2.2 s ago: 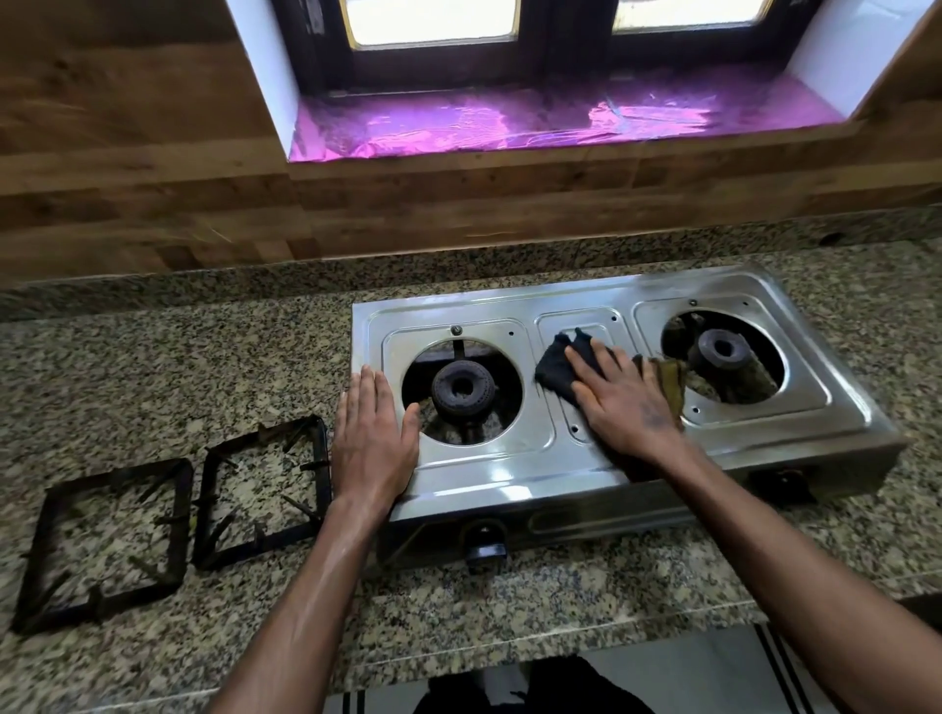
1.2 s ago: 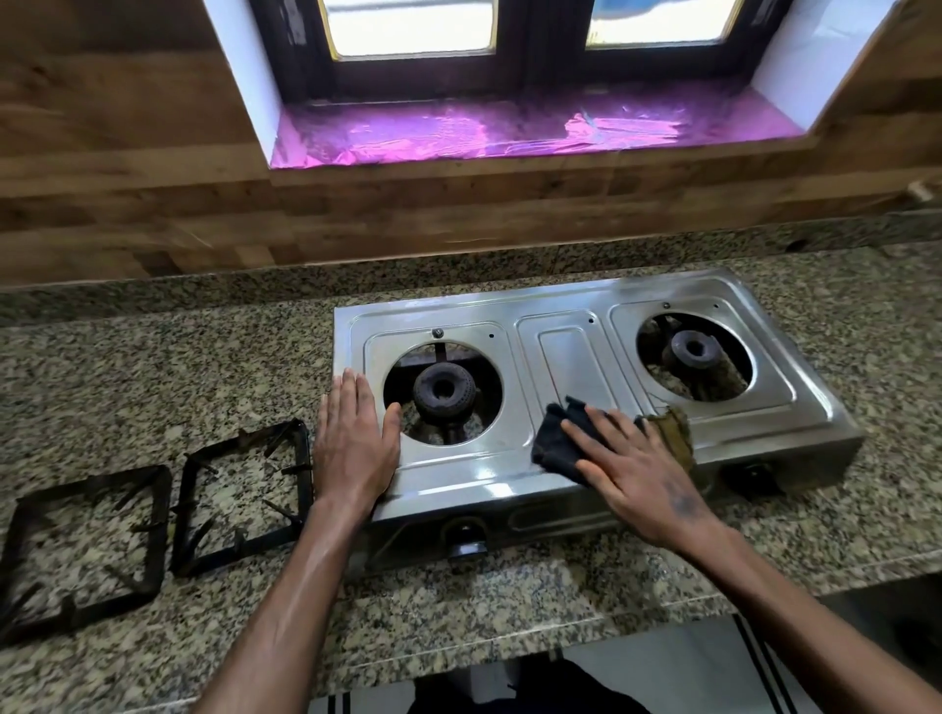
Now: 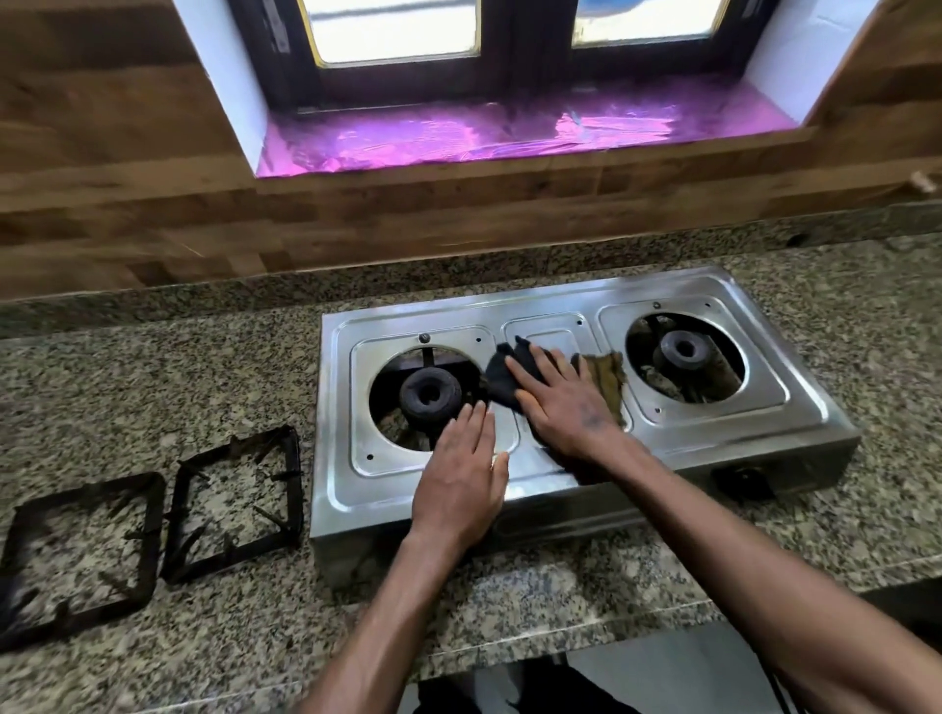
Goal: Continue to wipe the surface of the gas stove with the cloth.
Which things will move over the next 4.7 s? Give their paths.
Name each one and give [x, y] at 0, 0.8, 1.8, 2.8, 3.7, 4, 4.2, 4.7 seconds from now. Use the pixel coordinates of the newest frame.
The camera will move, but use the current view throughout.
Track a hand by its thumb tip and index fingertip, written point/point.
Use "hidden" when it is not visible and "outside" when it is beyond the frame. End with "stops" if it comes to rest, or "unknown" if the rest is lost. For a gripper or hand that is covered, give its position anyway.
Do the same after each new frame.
dark cloth with olive patch: [548, 381] [516, 365] [340, 404] [525, 434] [562, 412] [562, 384] [570, 386] [594, 389]
left hand: [501, 450]/[488, 409] [482, 433]/[469, 395] [318, 440]/[284, 407] [348, 424]/[327, 393] [398, 433]/[348, 404] [455, 415]/[442, 383] [538, 422]/[539, 399] [557, 362]/[549, 363]
right hand: [519, 388]/[512, 355] [478, 391]/[463, 364] [333, 433]/[336, 389] [520, 468]/[514, 440] [539, 437]/[527, 398] [537, 404]/[525, 371] [618, 412]/[605, 396] [631, 368]/[635, 368]

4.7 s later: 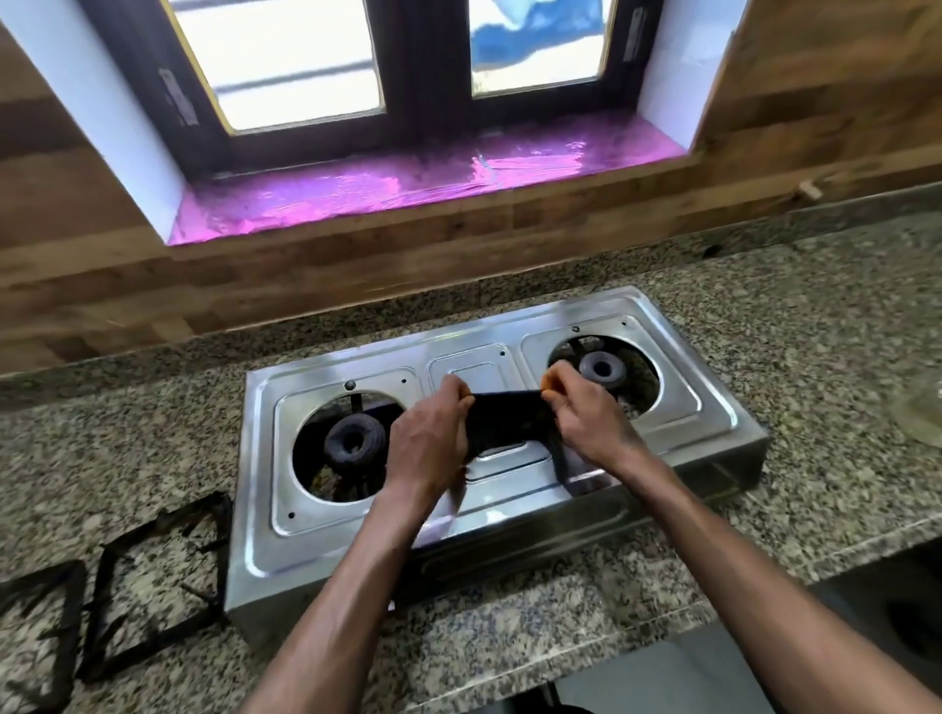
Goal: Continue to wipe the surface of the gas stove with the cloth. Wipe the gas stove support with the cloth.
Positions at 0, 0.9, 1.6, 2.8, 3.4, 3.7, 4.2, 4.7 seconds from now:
dark cloth with olive patch: [509, 421] [483, 420] [240, 494] [110, 531] [87, 448] [102, 440] [112, 423] [119, 381]
black square stove pan support: [156, 584] [156, 584] [156, 584] [115, 593] [64, 528] [83, 526] [88, 480] [57, 477]
left hand: [468, 399]/[461, 401] [445, 409]/[453, 401] [106, 564]/[116, 553] [65, 532]/[68, 532] outside outside outside outside
right hand: [544, 396]/[548, 396] [509, 432]/[502, 411] [215, 467]/[221, 489] [86, 524]/[85, 515] [83, 437]/[78, 426] [99, 433]/[84, 430] [100, 430]/[107, 389] [108, 356]/[88, 349]

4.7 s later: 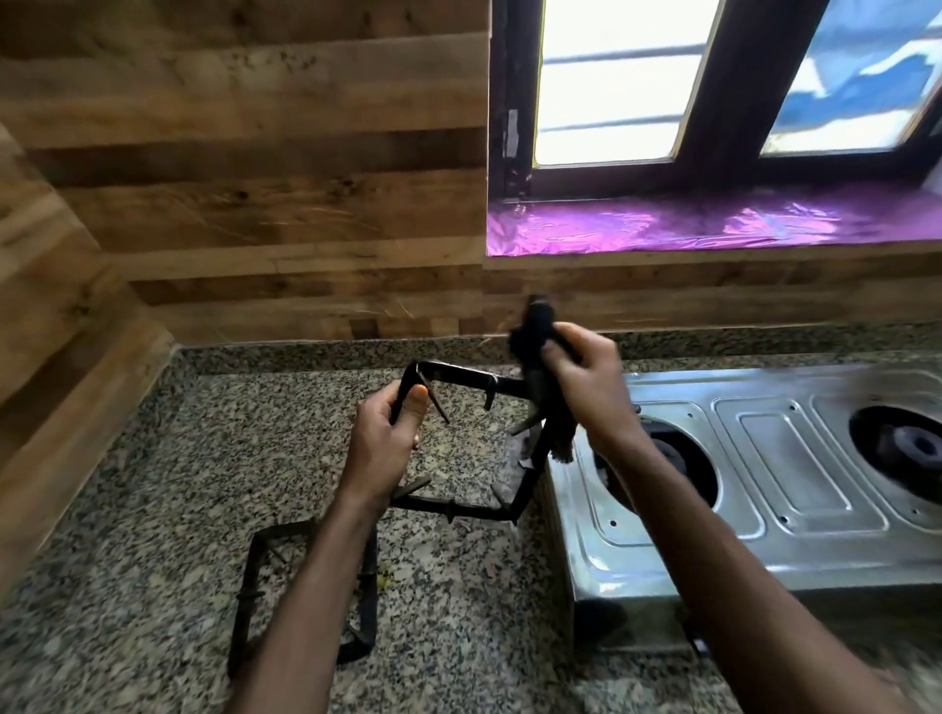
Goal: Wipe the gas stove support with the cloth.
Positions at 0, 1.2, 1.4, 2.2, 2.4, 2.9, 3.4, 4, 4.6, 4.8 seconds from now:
dark cloth with olive patch: [542, 368] [544, 364] [523, 392] [559, 433] [569, 430] [540, 483] [654, 514] outside outside outside
black square stove pan support: [465, 440] [473, 443] [478, 452] [475, 410] [493, 408] [517, 374] [613, 371] [927, 475] [937, 477] outside
left hand: [421, 382]/[435, 401] [402, 390]/[421, 409] [410, 399]/[429, 416] [397, 398]/[420, 406] [414, 391]/[438, 398] [434, 381]/[459, 387] [527, 382]/[552, 391] [848, 454]/[854, 423] [882, 449]/[866, 428] [895, 450]/[877, 428]
right hand: [538, 345]/[524, 336] [540, 354]/[527, 347] [523, 385]/[516, 376] [558, 417]/[538, 432] [570, 412]/[557, 432] [559, 425]/[547, 432] [639, 470]/[634, 452] outside outside outside

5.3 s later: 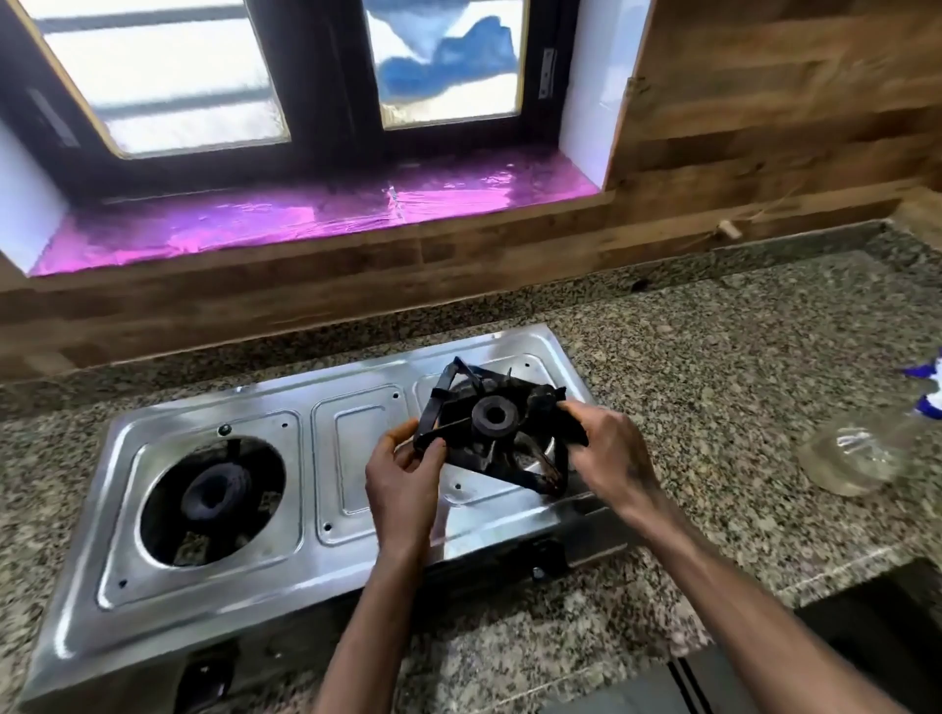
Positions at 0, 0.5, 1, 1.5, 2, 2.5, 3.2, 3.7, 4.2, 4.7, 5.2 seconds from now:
dark cloth with olive patch: [553, 424] [550, 413] [553, 391] [546, 389] [563, 396] [563, 440] [538, 439] [519, 431] [208, 556] outside outside
black square stove pan support: [497, 427] [488, 424] [490, 418] [490, 421] [499, 407] [518, 429] [508, 420] [498, 421] [529, 406] stops
left hand: [440, 440]/[421, 424] [449, 444]/[443, 454] [470, 455]/[464, 458] [474, 458]/[467, 463] [457, 420]/[453, 423] [455, 403]/[456, 402] [488, 478]/[474, 485] [461, 473]/[452, 479] [69, 623]/[88, 626] outside outside
right hand: [549, 431]/[545, 417] [541, 414]/[538, 398] [551, 391]/[542, 377] [548, 392]/[535, 373] [566, 405]/[560, 384] [560, 452]/[557, 432] [533, 452]/[534, 437] [494, 442]/[498, 426] [149, 544]/[179, 540] outside outside

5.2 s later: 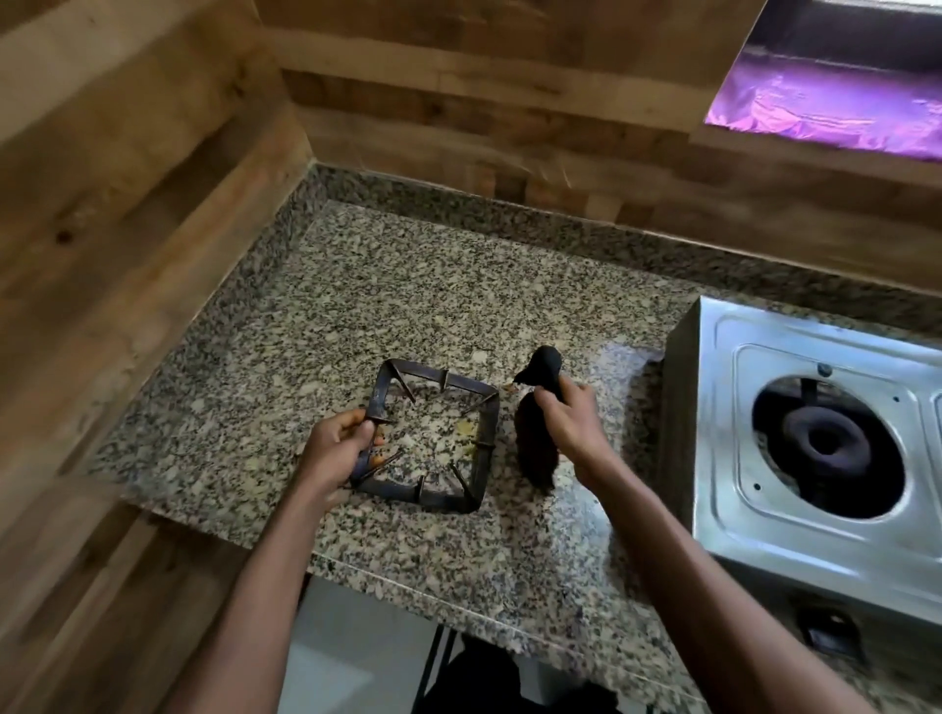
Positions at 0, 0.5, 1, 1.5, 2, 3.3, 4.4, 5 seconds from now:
dark cloth with olive patch: [537, 415] [560, 359] [731, 316] [671, 307] [689, 354] [682, 381] [695, 357] [646, 357]
black square stove pan support: [428, 436] [497, 407] [629, 417] [687, 427] [663, 383] [655, 437] [690, 424] [641, 471]
left hand: [367, 429]/[371, 417] [421, 374]/[429, 368] [522, 343]/[537, 347] [560, 344]/[578, 349] [529, 357]/[550, 350] [564, 315]/[579, 323] [575, 327]/[559, 313] [540, 353]/[557, 401]
right hand: [538, 388]/[528, 388] [573, 334]/[551, 353] [751, 278]/[742, 317] [691, 258]/[683, 246] [704, 332]/[697, 319] [667, 366]/[665, 352] [699, 314]/[689, 316] [668, 327]/[652, 324]

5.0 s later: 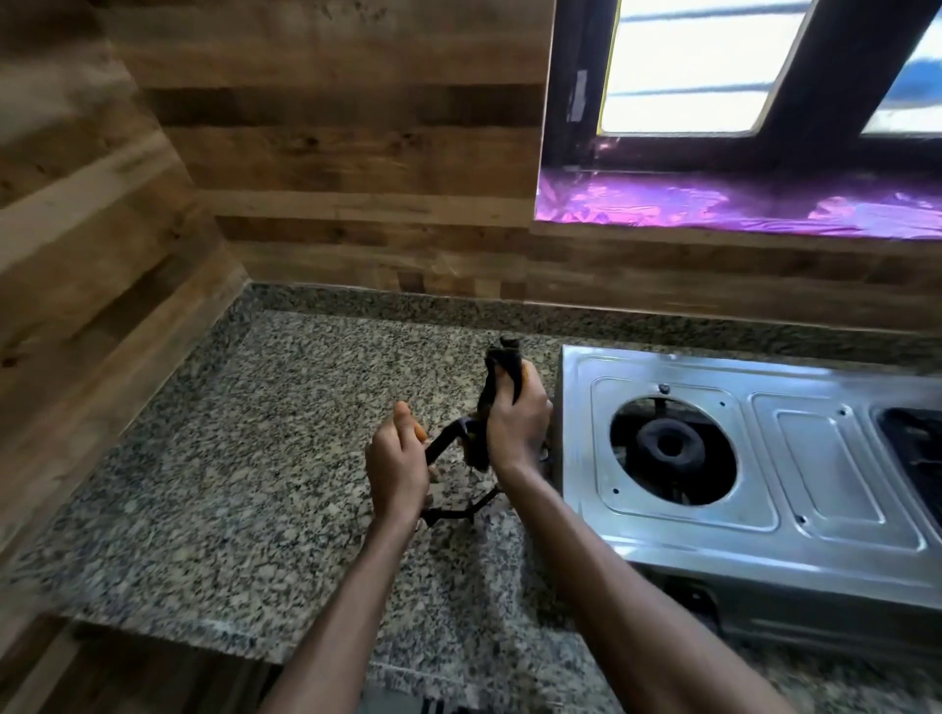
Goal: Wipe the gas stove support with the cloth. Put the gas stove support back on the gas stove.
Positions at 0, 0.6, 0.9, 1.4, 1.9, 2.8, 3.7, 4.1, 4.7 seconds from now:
dark cloth with olive patch: [496, 395] [494, 384] [490, 412] [494, 355] [598, 343] [526, 413] [673, 446] [760, 517] [765, 544]
black square stove pan support: [459, 471] [435, 471] [436, 450] [452, 430] [468, 424] [479, 396] [558, 389] [660, 429] [684, 458]
left hand: [401, 400]/[426, 439] [376, 394]/[394, 431] [368, 372]/[390, 409] [369, 357]/[394, 390] [385, 361]/[411, 390] [396, 351]/[423, 377] [467, 348]/[494, 373] [572, 364]/[597, 395] [631, 407]/[620, 420]
right hand: [506, 368]/[497, 368] [491, 380]/[479, 377] [476, 397]/[457, 379] [492, 368]/[472, 351] [597, 337]/[593, 329] [535, 413]/[527, 391] [681, 435]/[687, 415] [753, 492]/[754, 484] [774, 526]/[776, 509]

